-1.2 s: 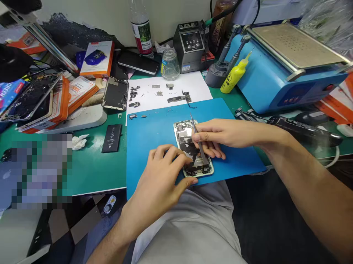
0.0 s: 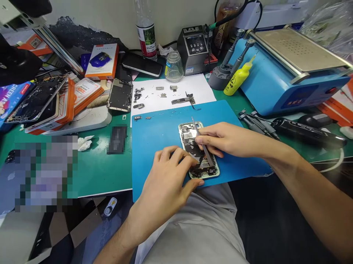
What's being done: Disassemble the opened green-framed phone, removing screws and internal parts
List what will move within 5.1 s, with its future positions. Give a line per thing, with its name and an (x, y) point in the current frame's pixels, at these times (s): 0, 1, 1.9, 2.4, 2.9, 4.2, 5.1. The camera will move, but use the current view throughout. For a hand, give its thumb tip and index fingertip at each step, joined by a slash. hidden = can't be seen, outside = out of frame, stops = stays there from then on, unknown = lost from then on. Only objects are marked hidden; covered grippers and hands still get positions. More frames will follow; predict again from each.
metal tweezers: (203, 143) (213, 141) (214, 141) (219, 144) (222, 143) (222, 144) (211, 146)
left hand: (200, 178)/(195, 169) (200, 178)/(195, 170) (201, 179)/(196, 170) (200, 167)/(200, 172) (199, 167)/(200, 172) (199, 167)/(200, 174) (199, 179)/(198, 173)
right hand: (191, 142)/(212, 150) (203, 136)/(213, 148) (205, 141)/(213, 153) (211, 142)/(216, 152) (212, 148)/(217, 157) (210, 150)/(217, 161) (201, 152)/(206, 165)

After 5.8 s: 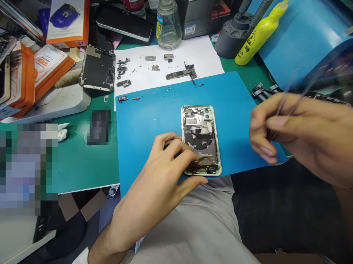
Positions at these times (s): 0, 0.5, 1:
metal tweezers: (290, 103) (227, 157) (229, 155)
left hand: (205, 173)/(201, 163) (198, 160)/(198, 166) (198, 161)/(198, 166)
right hand: (245, 120)/(242, 132) (208, 168)/(217, 169) (208, 168)/(214, 168)

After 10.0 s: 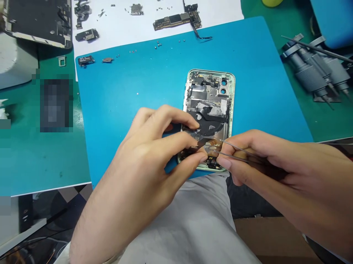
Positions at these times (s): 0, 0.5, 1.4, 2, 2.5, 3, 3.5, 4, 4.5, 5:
opened green phone frame: (206, 120) (206, 120) (208, 118) (210, 117) (208, 118) (210, 115) stops
metal tweezers: (256, 158) (254, 157) (256, 157) (263, 144) (257, 145) (257, 145) (257, 145) (257, 144) (257, 140) (253, 134)
black charging port flex cable assembly: (207, 152) (207, 151) (211, 148) (213, 147) (212, 148) (216, 149) (214, 147) (213, 146) (211, 142) (211, 135)
left hand: (199, 148)/(198, 156) (202, 147)/(200, 156) (199, 140)/(197, 151) (200, 139)/(202, 148) (200, 138)/(202, 149) (206, 139)/(203, 149) (209, 140)/(202, 149) (210, 137)/(204, 148) (210, 137)/(205, 148) (209, 132)/(200, 156)
right hand: (221, 157)/(223, 161) (222, 153)/(222, 161) (221, 154)/(221, 158) (224, 143)/(230, 154) (219, 155)/(238, 161) (221, 151)/(240, 164) (222, 147)/(232, 163) (223, 145)/(232, 160) (225, 147)/(240, 165) (223, 143)/(227, 151)

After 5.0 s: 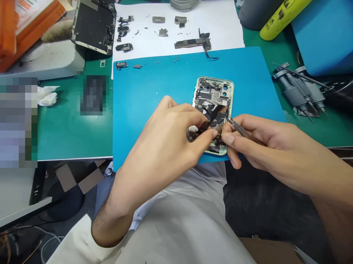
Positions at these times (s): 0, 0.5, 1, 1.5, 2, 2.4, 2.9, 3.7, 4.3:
metal tweezers: (243, 131) (260, 115) (310, 127) (318, 130) (279, 100) (345, 66) (329, 60) (324, 58) (312, 95)
black charging port flex cable assembly: (212, 132) (216, 127) (225, 128) (222, 150) (227, 117) (265, 122) (273, 126) (84, 87) (91, 91)
left hand: (211, 127)/(201, 145) (219, 120)/(213, 130) (238, 119)/(213, 138) unknown
right hand: (220, 134)/(223, 147) (252, 116)/(227, 128) (300, 138)/(248, 129) unknown

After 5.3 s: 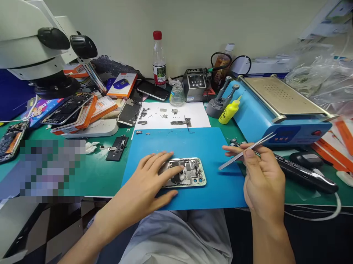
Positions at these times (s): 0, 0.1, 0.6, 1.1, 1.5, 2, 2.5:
metal tweezers: (247, 151) (244, 151) (241, 165) (249, 177) stops
right hand: (245, 145)/(239, 145) (243, 145)/(235, 144) (246, 170)/(242, 158) unknown

